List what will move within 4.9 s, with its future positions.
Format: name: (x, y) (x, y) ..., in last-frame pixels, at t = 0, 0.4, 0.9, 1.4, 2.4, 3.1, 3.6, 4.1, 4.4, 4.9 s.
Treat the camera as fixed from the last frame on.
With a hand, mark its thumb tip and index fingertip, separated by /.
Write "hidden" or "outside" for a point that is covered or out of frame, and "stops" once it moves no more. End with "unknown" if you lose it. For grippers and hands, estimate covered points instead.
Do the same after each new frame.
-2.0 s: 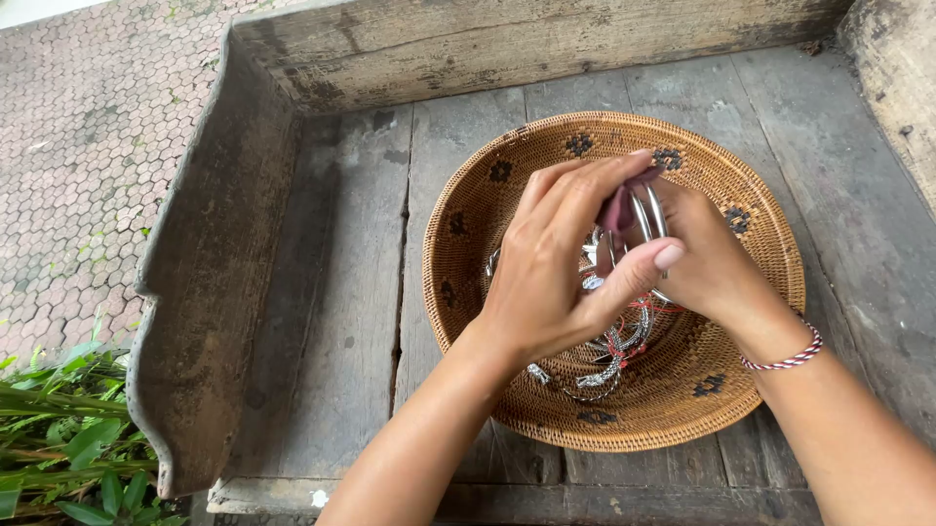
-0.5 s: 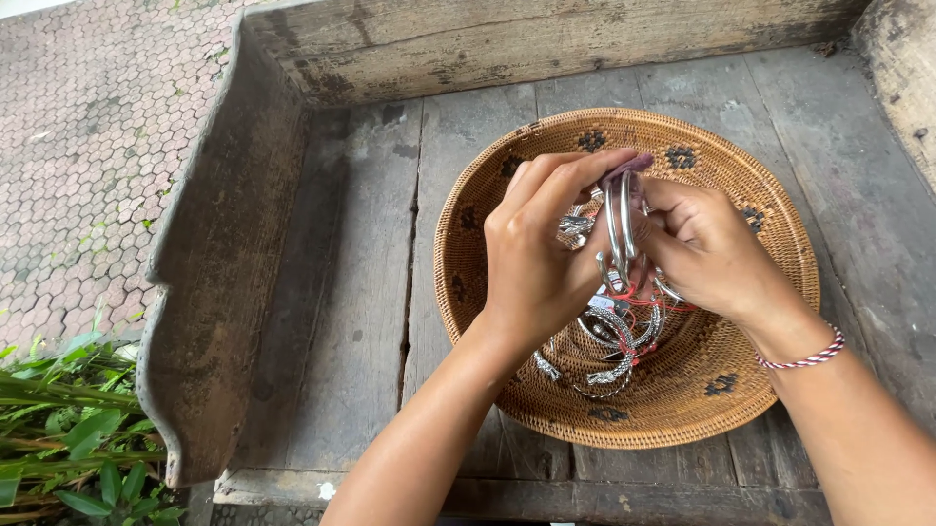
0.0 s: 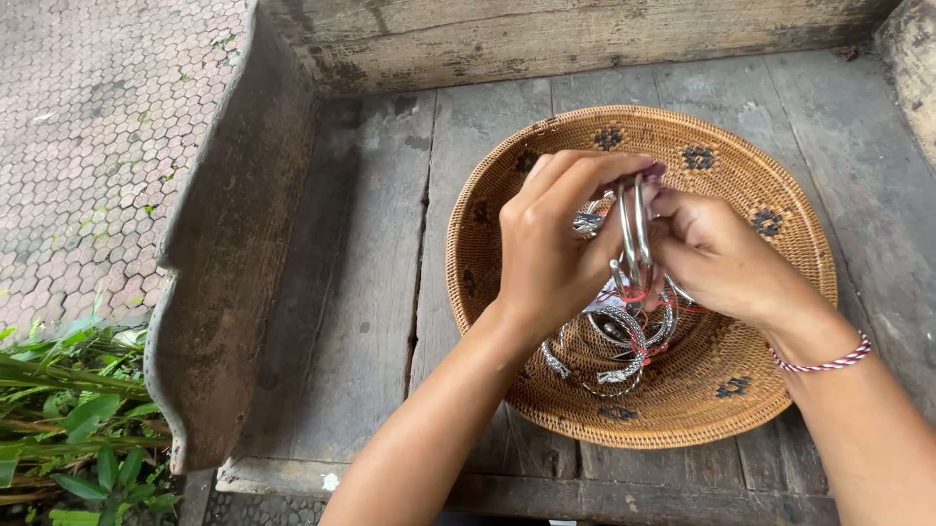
silver double-band bangle: (635, 234) (621, 236) (613, 227) (627, 227) (657, 233) (633, 233) (643, 210) (596, 203) (580, 194) (615, 197)
small purple polishing cloth: (648, 178) (654, 193) (643, 179) (641, 165) (641, 192) (634, 197) (635, 159) (589, 157) (577, 152) (614, 179)
left hand: (636, 192)/(647, 161) (637, 208)/(660, 173) (630, 184)/(636, 164) (617, 179)/(626, 158) (626, 203)/(634, 172) (635, 212)/(625, 206) (610, 176)/(621, 146) (596, 159)/(588, 147) (583, 156)/(572, 148) (621, 196)/(609, 167)
right hand: (641, 243)/(621, 251) (626, 224)/(625, 240) (627, 220)/(621, 251) (622, 235)/(624, 268) (635, 250)/(655, 282) (627, 224)/(614, 249) (635, 246)/(667, 283) (647, 180)/(629, 170) (632, 227)/(601, 219) (640, 224)/(639, 244)

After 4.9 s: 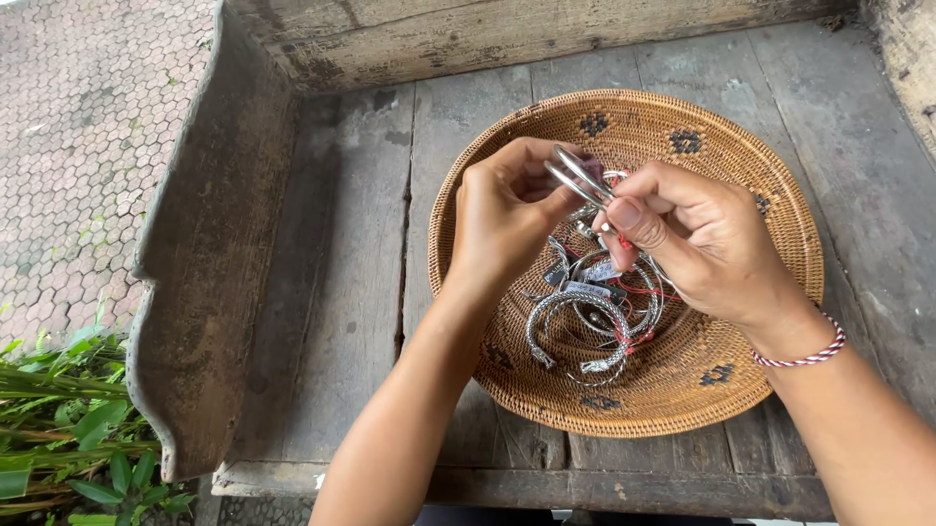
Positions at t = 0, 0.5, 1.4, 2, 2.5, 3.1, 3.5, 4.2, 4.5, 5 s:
silver double-band bangle: (588, 187) (618, 189) (601, 167) (597, 193) (569, 172) (572, 187) (560, 186) (590, 189) (586, 166) (578, 174)
small purple polishing cloth: (588, 168) (585, 148) (560, 162) (562, 171) (556, 143) (563, 151) (564, 157) (583, 140) (573, 122) (580, 151)
left hand: (596, 186)/(583, 156) (582, 171)/(599, 146) (579, 170)/(569, 167) (562, 179)/(574, 149) (540, 153)/(550, 138) (558, 158)/(561, 158) (564, 159)/(567, 165) (562, 160)/(587, 131) (562, 164)/(564, 125) (570, 175)/(565, 159)
right hand: (610, 215)/(612, 235) (618, 180)/(625, 221) (638, 177)/(613, 211) (615, 192)/(601, 234) (585, 256)/(582, 234) (620, 218)/(588, 173) (604, 244)/(609, 214) (602, 207)/(588, 219) (606, 211)/(596, 223) (602, 219)/(589, 225)

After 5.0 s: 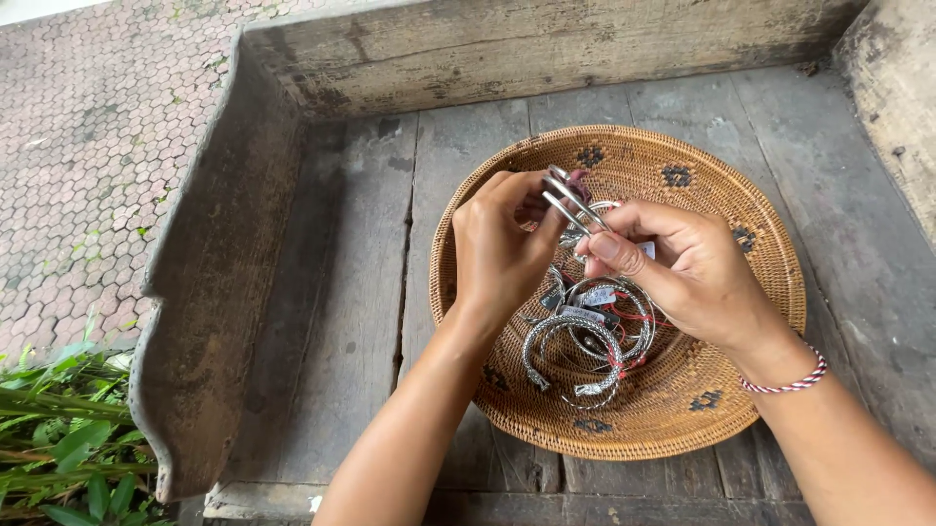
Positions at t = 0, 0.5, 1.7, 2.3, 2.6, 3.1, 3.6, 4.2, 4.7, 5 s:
silver double-band bangle: (573, 205) (570, 208) (570, 208) (567, 210) (568, 212) (587, 217) (576, 210) (577, 212) (604, 187) (590, 215)
small purple polishing cloth: (575, 183) (590, 197) (548, 195) (564, 184) (588, 204) (581, 196) (570, 192) (557, 187) (588, 165) (597, 175)
left hand: (566, 205)/(561, 190) (592, 227)/(604, 194) (567, 208)/(567, 195) (559, 196)/(564, 174) (592, 222)/(601, 202) (559, 207)/(583, 181) (578, 232)/(582, 232) (548, 207)/(566, 173) (571, 185)/(576, 157) (579, 184)/(584, 176)
right hand: (595, 247)/(584, 252) (600, 257)/(589, 262) (593, 250)/(586, 250) (593, 249)/(585, 256) (596, 263)/(589, 264) (595, 234)/(591, 259) (587, 265)/(579, 255) (587, 259)/(574, 254) (603, 223)/(603, 215) (583, 268)/(584, 249)

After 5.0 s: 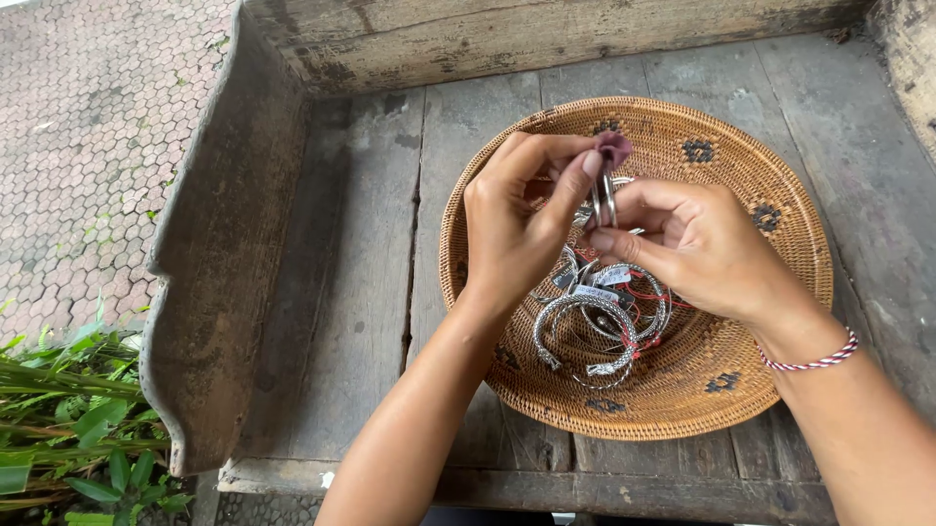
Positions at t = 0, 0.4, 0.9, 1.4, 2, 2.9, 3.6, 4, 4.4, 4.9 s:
silver double-band bangle: (604, 193) (624, 178) (609, 205) (600, 197) (594, 233) (629, 220) (657, 158) (656, 182) (658, 175) (625, 189)
small purple polishing cloth: (613, 149) (647, 179) (626, 162) (606, 148) (622, 177) (622, 156) (666, 187) (635, 164) (612, 160) (569, 153)
left hand: (594, 159)/(598, 150) (631, 192)/(637, 178) (604, 172)/(603, 170) (596, 161)/(597, 161) (605, 176)/(600, 179) (614, 169)/(609, 166) (650, 200)/(655, 177) (623, 177)/(615, 164) (605, 169)/(599, 172) (566, 164)/(555, 170)
right hand: (596, 248)/(596, 229) (615, 211)/(609, 199) (602, 246)/(595, 216) (598, 244)/(584, 214) (615, 212)/(613, 192) (637, 184)/(637, 181) (650, 169)/(663, 163) (654, 168)/(665, 204) (674, 151)/(653, 150) (662, 209)/(622, 204)

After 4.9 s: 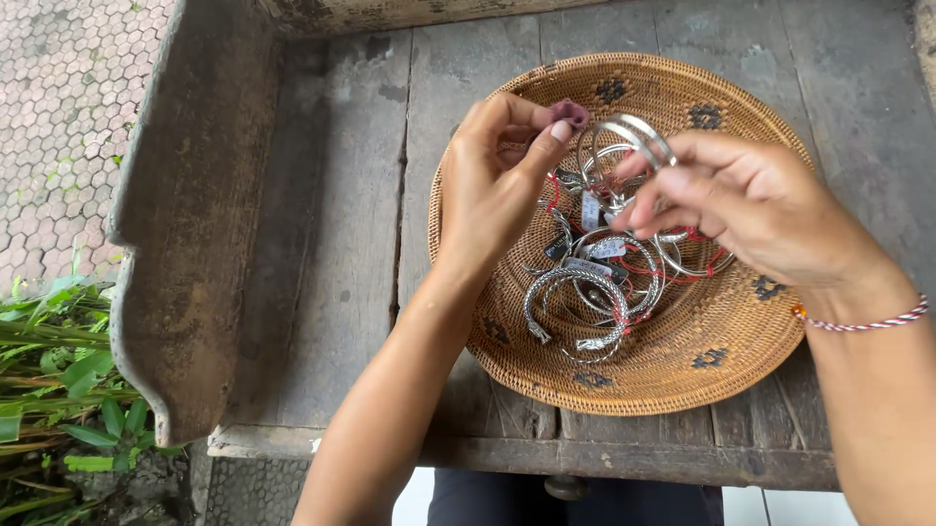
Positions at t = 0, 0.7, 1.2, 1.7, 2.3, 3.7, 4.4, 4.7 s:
silver double-band bangle: (626, 158) (642, 178) (623, 181) (634, 180) (638, 195) (640, 225) (643, 232) (632, 209)
small purple polishing cloth: (569, 115) (649, 153) (606, 140) (625, 129) (649, 167) (629, 163) (665, 180) (596, 171)
left hand: (566, 128)/(553, 133) (612, 167)/(628, 157) (583, 169)/(595, 156) (599, 178)/(609, 136) (605, 186)/(635, 160) (606, 185)/(604, 176) (634, 203)/(646, 167) (615, 193)/(578, 180)
right hand: (664, 181)/(622, 173) (646, 196)/(638, 215) (633, 207)/(626, 220) (631, 215)/(643, 228) (623, 213)/(645, 233) (639, 207)/(629, 235) (644, 216)/(623, 218) (644, 227)/(635, 243)

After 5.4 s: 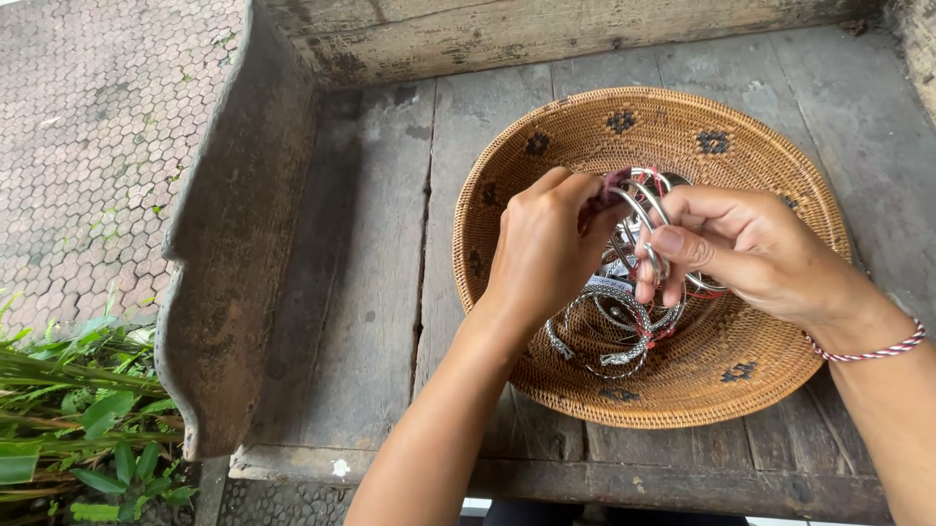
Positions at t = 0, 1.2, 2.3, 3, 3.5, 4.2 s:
silver double-band bangle: (643, 226) (643, 239) (645, 245) (614, 226) (644, 241) (619, 221)
small purple polishing cloth: (614, 184) (624, 189) (645, 193) (594, 182) (650, 189) (587, 185)
left hand: (618, 210)/(600, 210) (613, 217)/(606, 221) (627, 209)/(630, 188) (579, 206)/(573, 215) (614, 191)/(625, 172) (580, 210)/(564, 219)
right hand: (655, 241)/(653, 262) (644, 247)/(651, 272) (642, 234)/(625, 252) (630, 259)/(628, 279) (647, 232)/(648, 259) (636, 255)/(608, 241)

